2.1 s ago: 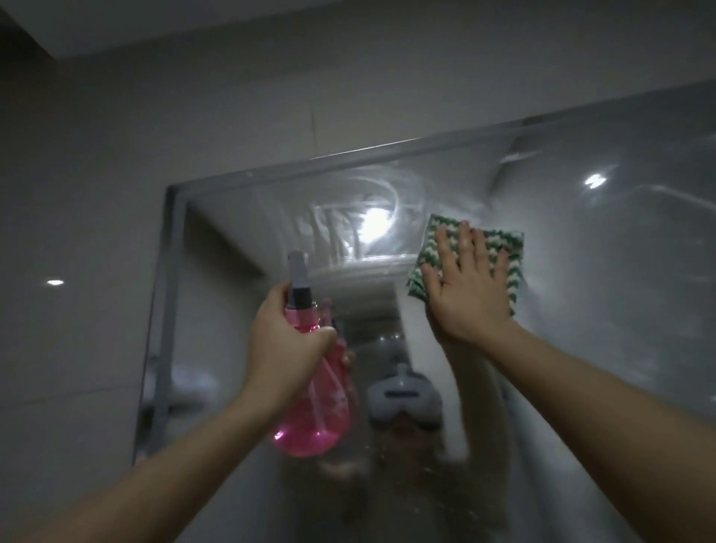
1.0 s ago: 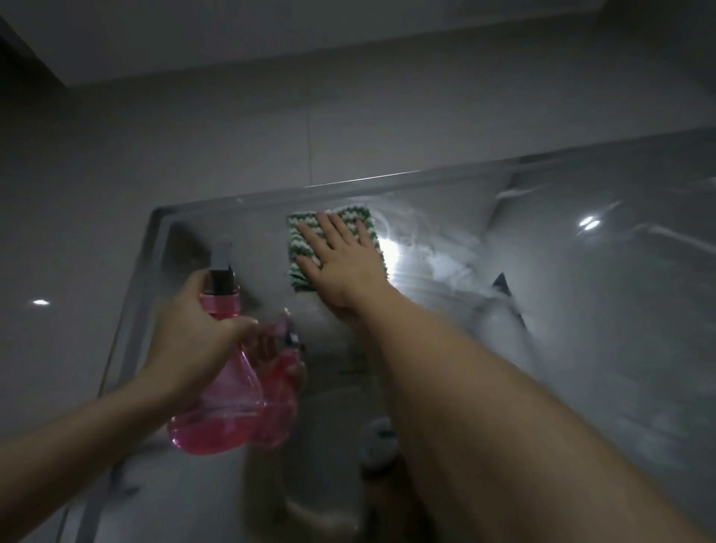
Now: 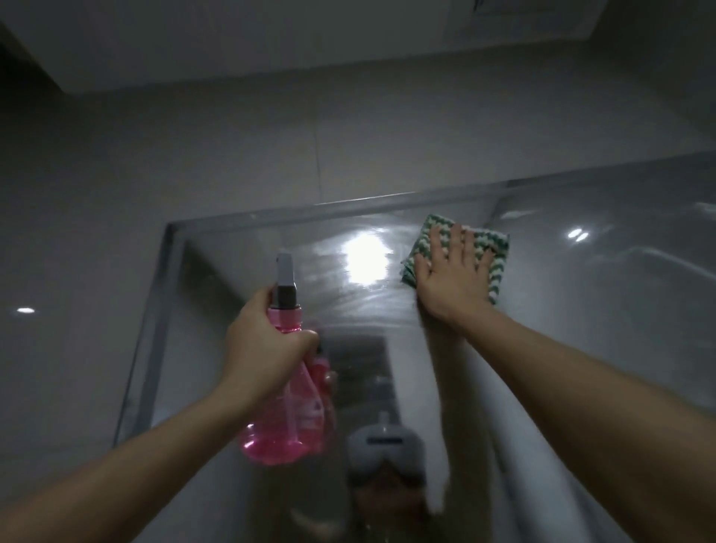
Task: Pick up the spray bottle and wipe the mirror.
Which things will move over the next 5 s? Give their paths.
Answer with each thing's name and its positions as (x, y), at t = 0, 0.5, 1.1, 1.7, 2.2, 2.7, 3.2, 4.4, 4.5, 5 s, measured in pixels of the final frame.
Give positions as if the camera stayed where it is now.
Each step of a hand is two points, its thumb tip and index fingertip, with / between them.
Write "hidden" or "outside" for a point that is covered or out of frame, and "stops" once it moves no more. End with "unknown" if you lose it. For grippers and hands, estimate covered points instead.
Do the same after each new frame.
pink spray bottle: (285, 369) (144, 362) (208, 340) (275, 377) (119, 393) (92, 504) outside outside outside outside
green and white zigzag cloth: (458, 260) (255, 255) (337, 220) (433, 228) (261, 234) (234, 299) (553, 347) (455, 385) (421, 381) (379, 392)
left hand: (311, 339)/(306, 305) (179, 326)/(165, 288) (246, 308)/(235, 273) (298, 348)/(294, 313) (153, 359)/(140, 329) (149, 453)/(125, 417) (493, 521)/(478, 449) outside/(367, 495) outside/(327, 518) outside
right hand: (421, 253)/(438, 221) (216, 263)/(221, 228) (317, 218)/(322, 189) (406, 229)/(419, 199) (223, 240)/(238, 206) (200, 316)/(200, 274) (528, 369)/(507, 314) (416, 405)/(421, 347) (383, 404)/(389, 347) (352, 419)/(345, 364)

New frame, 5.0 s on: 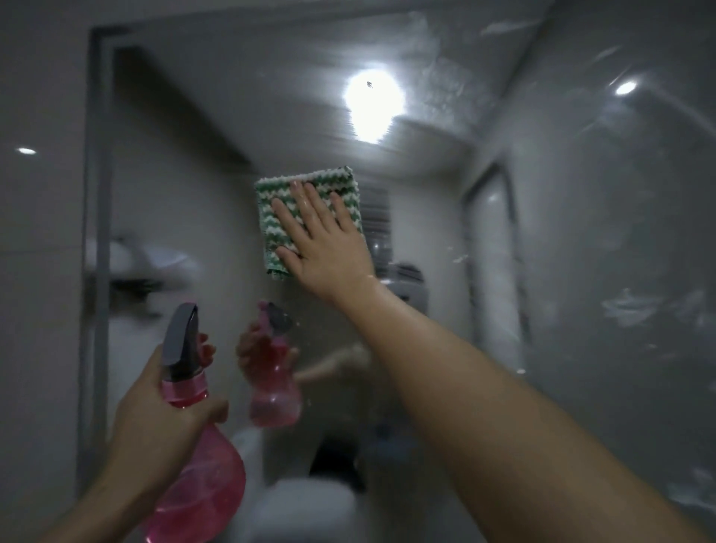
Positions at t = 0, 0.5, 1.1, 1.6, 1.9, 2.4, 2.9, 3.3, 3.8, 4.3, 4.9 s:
pink spray bottle: (190, 431) (360, 415) (367, 337) (288, 320) (281, 338) (380, 396) (355, 361) (320, 328) (296, 380) (366, 504) outside
green and white zigzag cloth: (310, 222) (493, 292) (501, 249) (406, 157) (412, 181) (514, 338) (504, 317) (443, 220) (412, 221) (480, 388) (638, 429)
left hand: (224, 407)/(214, 346) (396, 396)/(374, 336) (393, 322)/(387, 279) (320, 303)/(308, 256) (315, 319)/(301, 267) (405, 374)/(399, 325) (388, 342)/(375, 291) (349, 311)/(344, 263) (331, 358)/(324, 300) (388, 472)/(376, 419) (461, 531)/(430, 459)
right hand: (282, 241)/(278, 193) (468, 313)/(463, 268) (465, 264)/(468, 216) (365, 165)/(383, 116) (377, 197)/(387, 148) (484, 354)/(485, 306) (470, 328)/(472, 280) (405, 231)/(411, 178) (384, 247)/(382, 204) (458, 415)/(446, 365) (593, 446)/(595, 392)

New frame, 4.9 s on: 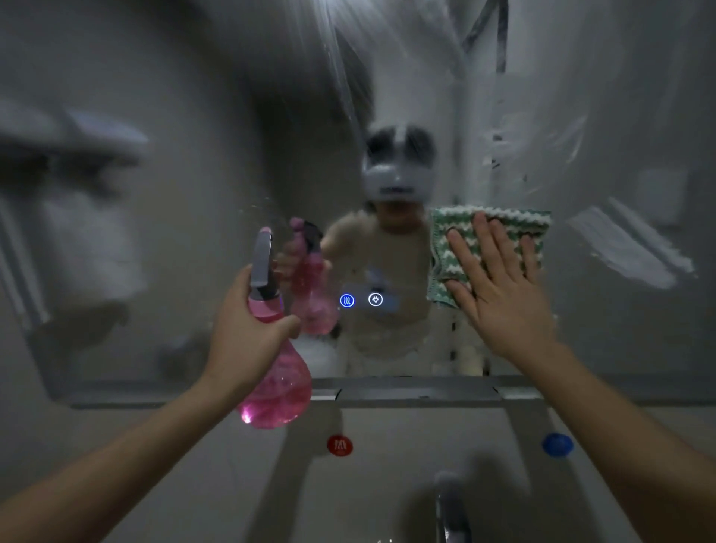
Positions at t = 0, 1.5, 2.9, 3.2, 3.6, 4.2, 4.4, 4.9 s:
pink spray bottle: (271, 338) (179, 352) (200, 455) (283, 448) (479, 426) (356, 444) (294, 461) (353, 462)
green and white zigzag cloth: (488, 257) (281, 214) (281, 336) (419, 345) (628, 352) (535, 339) (433, 370) (451, 370)
left hand: (296, 327)/(287, 280) (203, 346)/(200, 324) (223, 443)/(210, 406) (313, 436)/(294, 390) (499, 419)/(479, 365) (387, 435)/(362, 390) (317, 448)/(298, 404) (388, 449)/(358, 403)
right hand: (450, 274)/(458, 226) (253, 237)/(248, 193) (269, 361)/(249, 330) (404, 373)/(386, 341) (600, 372)/(592, 335) (487, 356)/(511, 314) (391, 390)/(403, 349) (441, 395)/(423, 371)

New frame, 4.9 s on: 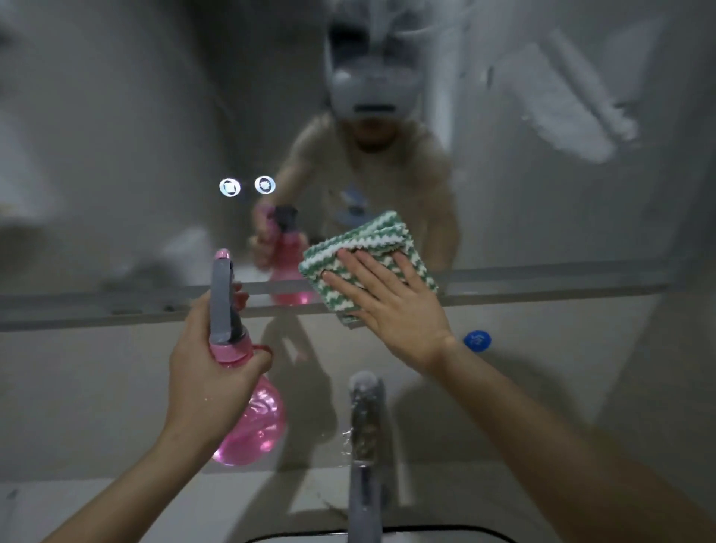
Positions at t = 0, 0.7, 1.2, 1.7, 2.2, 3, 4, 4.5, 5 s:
pink spray bottle: (236, 364) (446, 315) (324, 298) (184, 333) (340, 289) (386, 281) (185, 197) (392, 210) (369, 312)
green and white zigzag cloth: (367, 269) (664, 262) (556, 139) (365, 165) (547, 119) (613, 153) (312, 32) (548, 80) (597, 216)
left hand: (280, 349)/(244, 303) (472, 309)/(447, 267) (354, 291)/(329, 249) (223, 327)/(201, 271) (380, 281)/(346, 236) (411, 279)/(397, 232) (244, 188)/(210, 142) (470, 207)/(396, 153) (410, 295)/(377, 265)
right hand: (359, 297)/(331, 270) (597, 279)/(638, 229) (495, 141)/(547, 91) (312, 187)/(326, 127) (503, 150)/(508, 87) (554, 150)/(610, 106) (292, 77)/(269, 5) (513, 116)/(514, 51) (540, 233)/(569, 181)

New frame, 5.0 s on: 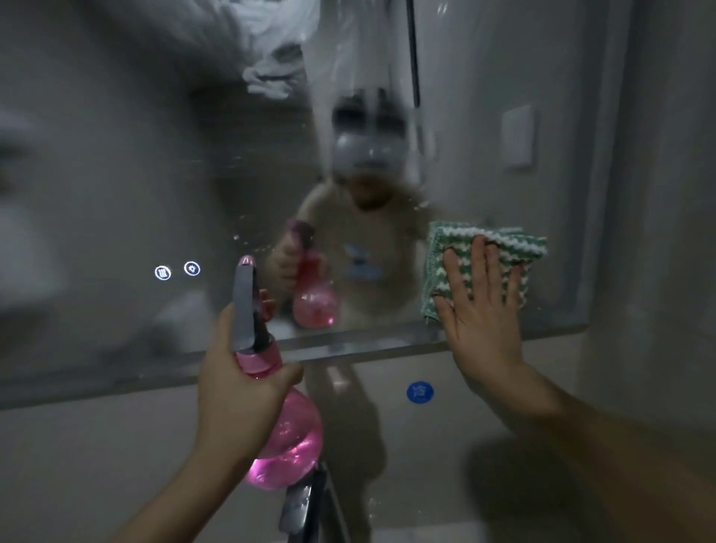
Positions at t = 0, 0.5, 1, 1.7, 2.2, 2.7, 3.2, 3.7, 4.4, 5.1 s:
pink spray bottle: (266, 378) (172, 308) (164, 264) (327, 337) (276, 336) (113, 206) (32, 234) (277, 207) (81, 253) (41, 263)
green and white zigzag cloth: (481, 272) (320, 156) (259, 98) (464, 234) (445, 202) (237, 26) (157, 47) (473, 40) (272, 71) (242, 76)
left hand: (303, 360)/(278, 334) (204, 293)/(183, 261) (197, 251)/(178, 226) (362, 333)/(342, 318) (313, 322)/(291, 298) (170, 194)/(128, 132) (94, 214)/(34, 158) (327, 196)/(296, 151) (128, 241)/(98, 206) (110, 243)/(57, 199)
right hand: (439, 290)/(453, 244) (279, 184)/(275, 124) (234, 131)/(218, 78) (427, 249)/(437, 200) (397, 217)/(416, 160) (188, 51)/outside (143, 80)/(121, 33) (440, 70)/(437, 2) (226, 97)/(238, 30) (235, 114)/(214, 62)

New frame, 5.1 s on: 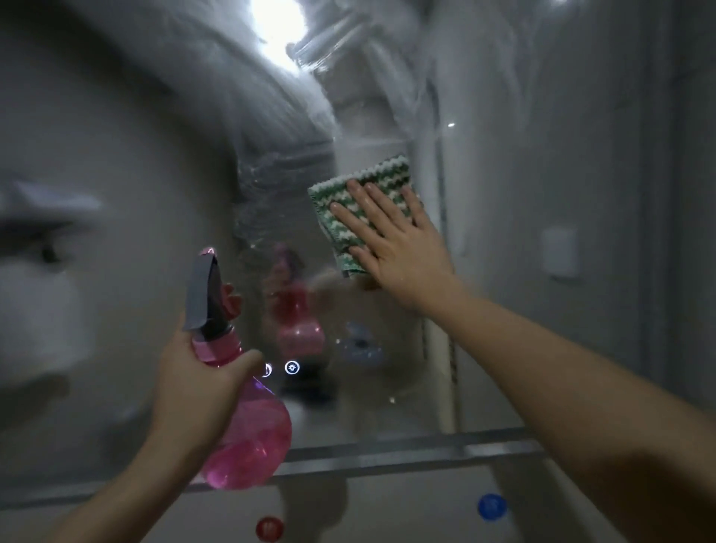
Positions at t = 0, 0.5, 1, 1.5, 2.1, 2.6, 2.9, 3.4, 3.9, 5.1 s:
pink spray bottle: (227, 376) (404, 341) (296, 335) (230, 384) (381, 340) (295, 345) (172, 394) (267, 358) (378, 379) (131, 289)
green and white zigzag cloth: (366, 214) (570, 236) (436, 206) (309, 219) (515, 232) (421, 211) (301, 207) (389, 207) (526, 261) (202, 126)
left hand: (274, 356)/(249, 321) (447, 326)/(413, 289) (320, 321)/(305, 302) (260, 361)/(243, 311) (406, 327)/(391, 267) (319, 329)/(307, 280) (209, 370)/(187, 331) (295, 345)/(282, 283) (408, 369)/(388, 309) (174, 272)/(147, 215)
right hand: (356, 241)/(343, 202) (536, 248)/(541, 204) (397, 225)/(404, 179) (288, 252)/(275, 210) (489, 257)/(481, 216) (384, 233)/(387, 186) (272, 228)/(273, 185) (374, 234)/(360, 195) (497, 277)/(497, 234) (177, 157)/(154, 111)

